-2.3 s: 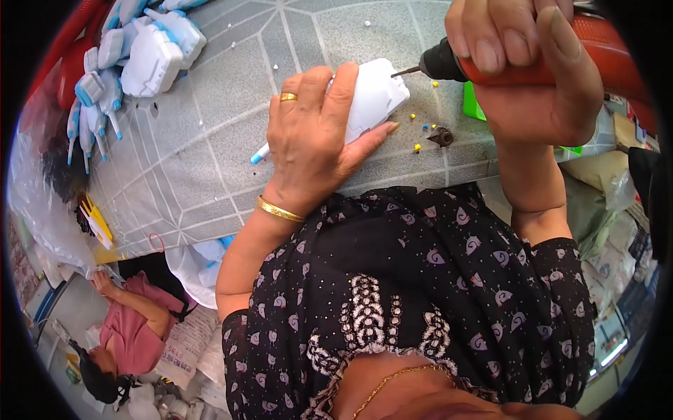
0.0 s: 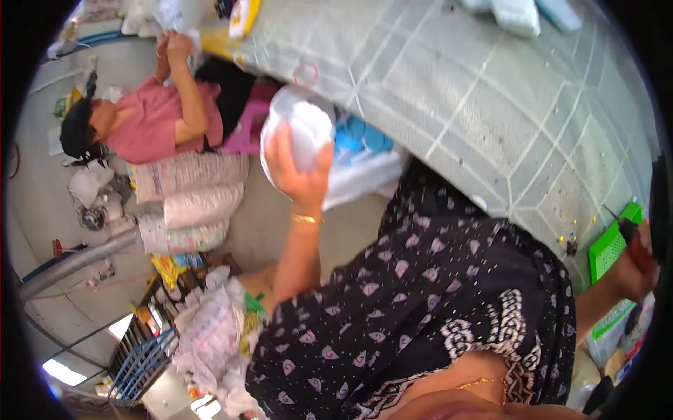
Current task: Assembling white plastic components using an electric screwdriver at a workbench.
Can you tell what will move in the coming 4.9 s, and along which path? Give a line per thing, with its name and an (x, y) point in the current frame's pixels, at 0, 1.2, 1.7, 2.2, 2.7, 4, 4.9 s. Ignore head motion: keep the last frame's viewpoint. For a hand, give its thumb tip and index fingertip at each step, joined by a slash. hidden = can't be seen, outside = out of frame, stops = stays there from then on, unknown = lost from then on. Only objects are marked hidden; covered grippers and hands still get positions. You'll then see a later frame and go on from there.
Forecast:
orange electric screwdriver: (637, 244) hidden hidden hidden hidden (648, 265) (637, 261)
white and blue toy walkie-talkie: hidden outside (510, 110) (576, 171) (596, 210) (609, 209) (619, 186)
left hand: (330, 142)/(287, 125) outside (494, 136)/(501, 82) (536, 181)/(567, 140) (546, 207)/(579, 162) (545, 206)/(580, 167) (549, 213)/(581, 177)

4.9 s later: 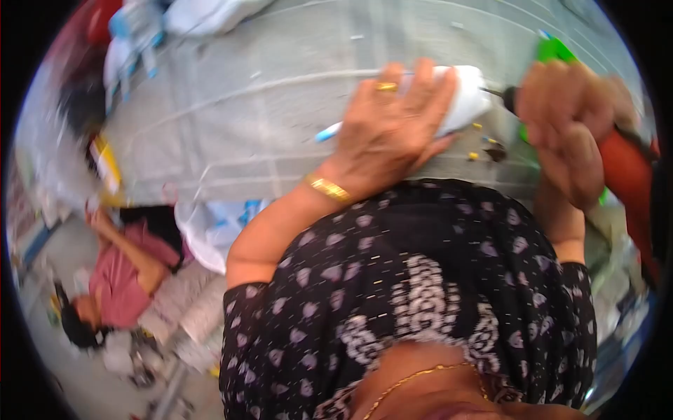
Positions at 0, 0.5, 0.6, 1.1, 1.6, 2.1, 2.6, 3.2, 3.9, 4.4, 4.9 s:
orange electric screwdriver: (599, 147) (618, 111) (582, 84) (633, 123) hidden (649, 181) (644, 182) (642, 183) (636, 150) (623, 109) (618, 105)
white and blue toy walkie-talkie: (447, 100) (180, 198) (192, 224) hidden hidden hidden hidden hidden hidden hidden hidden
white and blue toy walkie-talkie: hidden hidden hidden (123, 41) (119, 49) (143, 108) (380, 72) (425, 80) (434, 84) stops
left hand: (446, 135)/(452, 73) (222, 193)/(164, 204) (216, 210)/(177, 223) (140, 41)/(114, 46) (137, 50)/(114, 58) (145, 123)/(128, 113) (368, 111)/(355, 43) (428, 111)/(440, 49) (440, 116)/(449, 55) stops

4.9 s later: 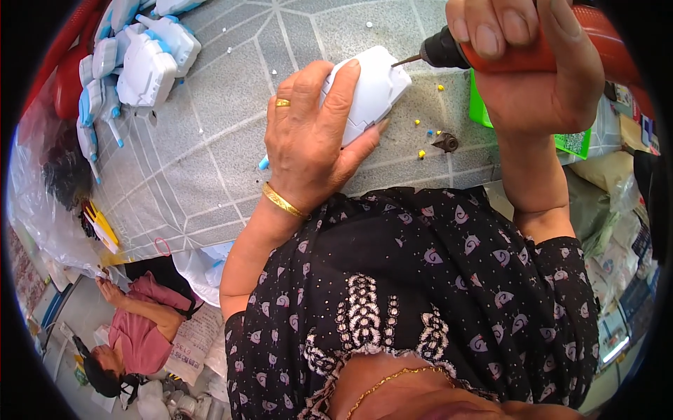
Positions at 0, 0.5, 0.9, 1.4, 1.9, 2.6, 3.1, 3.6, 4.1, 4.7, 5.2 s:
orange electric screwdriver: (536, 44) (542, 54) (559, 56) (508, 46) (555, 52) (605, 67) (624, 103) (619, 130) (613, 124) (618, 110) (561, 74)
white and blue toy walkie-talkie: (363, 94) (366, 93) (365, 92) (370, 89) (189, 271) hidden hidden hidden hidden hidden hidden
white and blue toy walkie-talkie: (87, 140) (87, 140) (87, 140) hidden hidden (92, 120) (100, 190) (261, 128) (338, 93) (369, 102) (370, 103)
left hand: (374, 126)/(358, 66) (375, 125)/(359, 65) (379, 121)/(365, 62) (398, 120)/(379, 67) (198, 259)/(178, 271) (92, 127)/(82, 139) (106, 185)/(95, 192) (281, 158)/(229, 121) (348, 129)/(321, 69) (377, 136)/(352, 71) (378, 137)/(352, 73)
right hand: outside (531, 5)/outside (445, 5)/outside (519, 12)/(521, 31) unknown

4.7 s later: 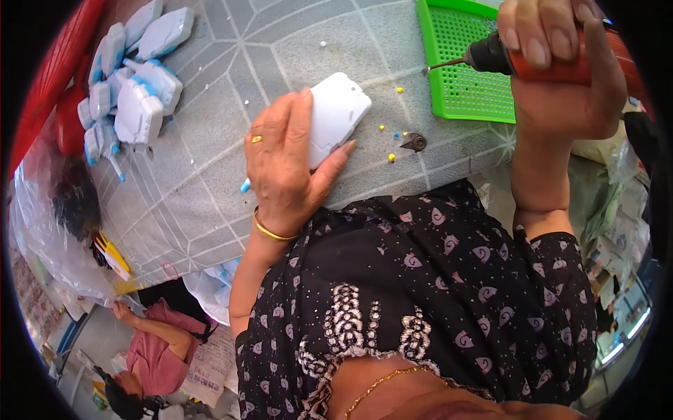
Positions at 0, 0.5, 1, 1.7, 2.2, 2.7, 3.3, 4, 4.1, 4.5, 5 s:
orange electric screwdriver: (568, 58) (472, 37) (466, 37) (471, 47) (447, 30) (435, 22) (547, 31) (572, 57) (573, 63) (568, 64) (574, 70)
white and blue toy walkie-talkie: (328, 118) (312, 123) (314, 121) (313, 123) (278, 178) (212, 288) hidden hidden hidden hidden hidden
white and blue toy walkie-talkie: (91, 144) (91, 144) (91, 144) (91, 144) (91, 144) (91, 144) (91, 144) (108, 181) (130, 179) (277, 131) (325, 121)
left hand: (345, 147)/(307, 92) (345, 148)/(307, 94) (345, 148)/(309, 94) (352, 145)/(320, 93) (317, 179)/(270, 147) (235, 250)/(211, 255) (102, 189)/(78, 180) (123, 192)/(104, 178) (150, 196)/(123, 176) (285, 158)/(249, 102) (334, 152)/(297, 93)
right hand: (553, 32)/(556, 28) outside outside (395, 73)/(432, 36) unknown

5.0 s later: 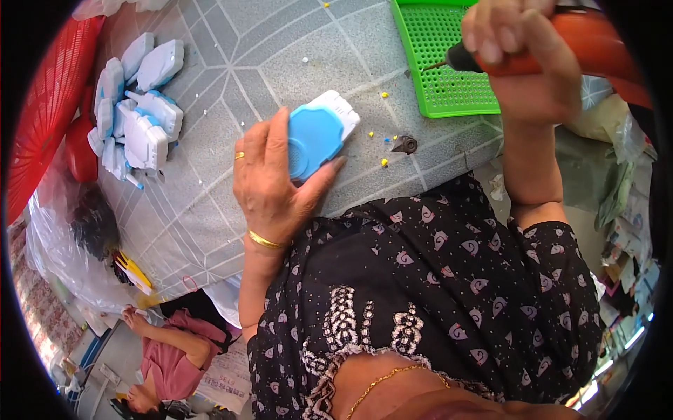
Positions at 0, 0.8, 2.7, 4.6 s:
orange electric screwdriver: (552, 47) (411, 62) hidden hidden
white and blue toy walkie-talkie: (316, 134) (336, 131) (227, 126) (226, 103)
left hand: (330, 163)/(285, 111) (345, 157)/(305, 107) (215, 136)/(215, 112) (207, 128)/(218, 102)
right hand: (554, 47)/(539, 12) (419, 18)/outside unknown

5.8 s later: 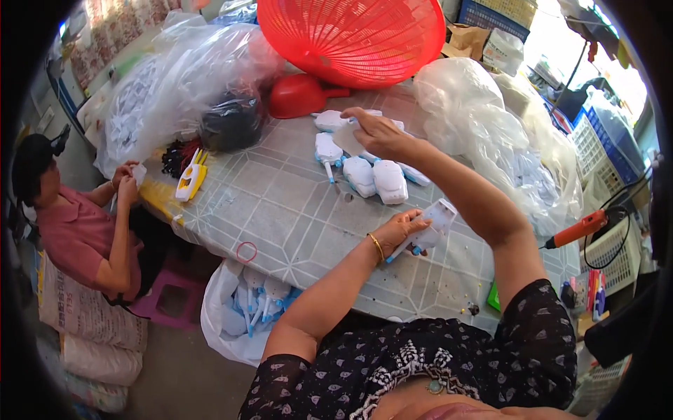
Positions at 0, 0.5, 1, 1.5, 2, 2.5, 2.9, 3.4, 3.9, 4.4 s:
white and blue toy walkie-talkie: (431, 225) (437, 234) (435, 249) (437, 254) (436, 259) (435, 262) (436, 262) (436, 263) stops
white plastic battery cover: (350, 138) (454, 214) (448, 234) (450, 242) (451, 250) (450, 255) (450, 256) (450, 257) (449, 260) (449, 264)
left hand: (429, 222)/(431, 221) (429, 229)/(437, 226) (435, 241)/(438, 240) (437, 248)/(439, 246) (437, 255)/(438, 250) (436, 259)/(439, 253) (436, 260)/(440, 255) (434, 262)/(439, 256) (435, 266)/(441, 259) (437, 267)/(444, 260)
right hand: (358, 135)/(346, 119) (455, 208)/(446, 198) (455, 248)/(450, 224) (461, 258)/(453, 234) (463, 263)/(453, 244) (462, 269)/(452, 249) (463, 271)/(453, 252) (464, 271)/(454, 252) (464, 275)/(454, 256) (462, 278)/(449, 259)

